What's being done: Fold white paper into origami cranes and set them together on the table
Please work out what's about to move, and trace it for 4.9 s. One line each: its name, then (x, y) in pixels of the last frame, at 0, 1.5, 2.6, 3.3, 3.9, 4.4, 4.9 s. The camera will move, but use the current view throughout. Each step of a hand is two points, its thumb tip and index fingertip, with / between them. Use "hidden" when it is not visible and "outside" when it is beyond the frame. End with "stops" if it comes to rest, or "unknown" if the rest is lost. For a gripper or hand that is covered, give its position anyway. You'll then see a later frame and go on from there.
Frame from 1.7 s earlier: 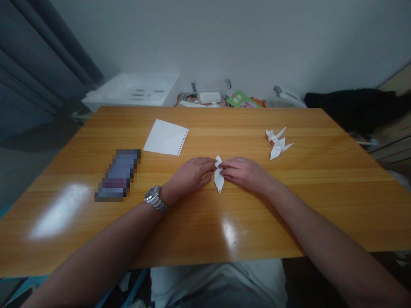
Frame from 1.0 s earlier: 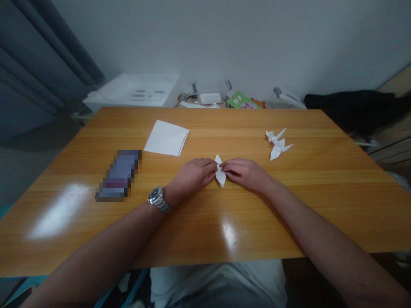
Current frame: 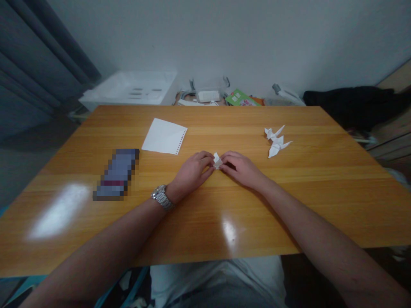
left hand: (214, 167)/(215, 167) (215, 166)/(216, 163) (218, 180)/(220, 166) (216, 180)/(219, 167) (222, 182)/(221, 170) stops
right hand: (220, 167)/(220, 168) (221, 166)/(217, 166) (223, 171)/(219, 165) (222, 176)/(213, 158) (220, 174)/(214, 159) (221, 169)/(216, 154) (221, 170)/(216, 155)

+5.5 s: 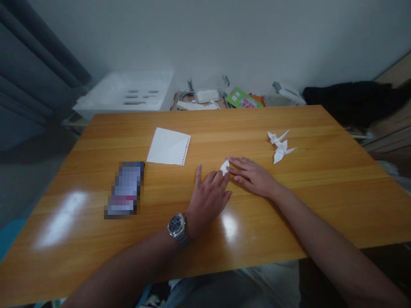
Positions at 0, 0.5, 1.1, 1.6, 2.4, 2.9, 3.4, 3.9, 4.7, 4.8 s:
partly folded white paper crane: (225, 168) (223, 169) (224, 168) (224, 172) stops
left hand: (232, 192)/(231, 175) (226, 184)/(228, 175) (221, 183)/(225, 175) (221, 181)/(224, 177) (220, 177)/(221, 173) (221, 175)/(221, 175) (223, 176)/(221, 174) (223, 176)/(222, 177) (222, 174)/(222, 174) (221, 174)/(223, 173)
right hand: (234, 179)/(225, 170) (232, 180)/(223, 164) (230, 179)/(225, 161) (230, 178)/(222, 171) (229, 177)/(224, 176) (230, 176)/(227, 173) (231, 175)/(229, 174) (230, 176)/(230, 177) (231, 173)/(231, 173) (231, 173)/(231, 174)

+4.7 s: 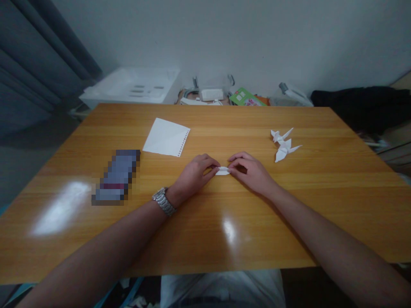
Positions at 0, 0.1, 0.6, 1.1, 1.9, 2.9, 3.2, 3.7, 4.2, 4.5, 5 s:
partly folded white paper crane: (223, 171) (222, 171) (225, 172) (223, 171) (224, 171) (228, 164) (228, 167) (226, 171) (225, 170) (228, 166) (229, 169)
left hand: (219, 169)/(219, 169) (218, 169)/(220, 169) (219, 168)/(221, 166) (218, 168)/(221, 168) (220, 172)/(220, 173) (223, 179)/(227, 173) (224, 179)/(225, 175) (221, 175)/(222, 173) (223, 174)/(222, 172) (221, 169)/(219, 168) (225, 172)/(223, 170)
right hand: (229, 169)/(229, 170) (229, 170)/(229, 170) (225, 179)/(223, 168) (227, 173)/(227, 173) (228, 171)/(227, 173) (235, 171)/(226, 166) (234, 172)/(226, 169) (231, 173)/(227, 170) stops

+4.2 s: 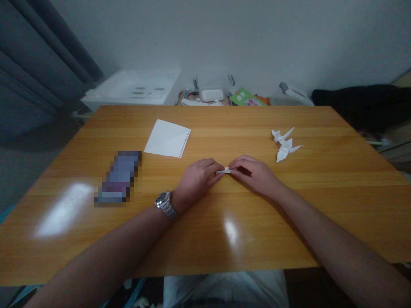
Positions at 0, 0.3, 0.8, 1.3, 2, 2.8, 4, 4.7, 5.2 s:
left hand: (224, 174)/(223, 172) (223, 170)/(220, 169) (227, 173)/(225, 170) (228, 173)/(225, 170) (227, 171)/(220, 164) stops
right hand: (232, 172)/(230, 173) (231, 171)/(231, 166) (232, 171)/(231, 168) (231, 173)/(232, 165) (228, 175)/(232, 165) (229, 177)/(227, 180) (227, 180)/(227, 176) (230, 173)/(227, 178) (231, 170)/(226, 176)

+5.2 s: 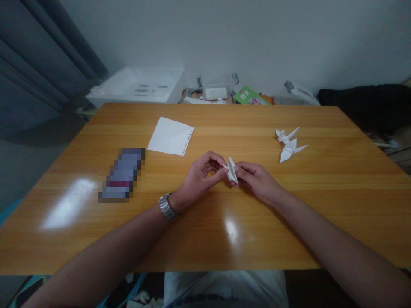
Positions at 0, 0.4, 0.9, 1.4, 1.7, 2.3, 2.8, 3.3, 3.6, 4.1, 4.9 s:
left hand: (229, 172)/(223, 166) (228, 167)/(223, 163) (229, 169)/(225, 165) (232, 171)/(227, 168) (232, 171)/(227, 173) (231, 170)/(228, 168) (228, 165)/(225, 167) (226, 164)/(223, 168) (225, 162)/(222, 165) (225, 172)/(227, 168) (224, 179)/(230, 171)
right hand: (234, 169)/(228, 175) (230, 179)/(229, 175) (230, 177)/(228, 177) (229, 176)/(228, 176) (228, 176)/(231, 178) (226, 180)/(231, 180) (226, 181)/(227, 181) (226, 180)/(228, 183) (228, 177)/(228, 171) (234, 170)/(234, 168) (234, 172)/(229, 166)

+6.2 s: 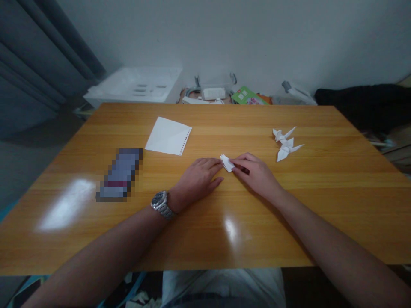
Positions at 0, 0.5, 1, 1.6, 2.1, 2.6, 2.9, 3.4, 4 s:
left hand: (221, 179)/(224, 165) (222, 178)/(226, 166) (225, 179)/(226, 167) (224, 174)/(223, 170) (222, 173)/(221, 172) (222, 175)/(221, 174) stops
right hand: (234, 168)/(227, 162) (235, 169)/(230, 162) (234, 170)/(233, 168) (229, 175)/(230, 174) (229, 174)/(230, 174) (229, 174)/(229, 174) (229, 177)/(228, 176) (229, 176)/(225, 177) (231, 178)/(224, 178)

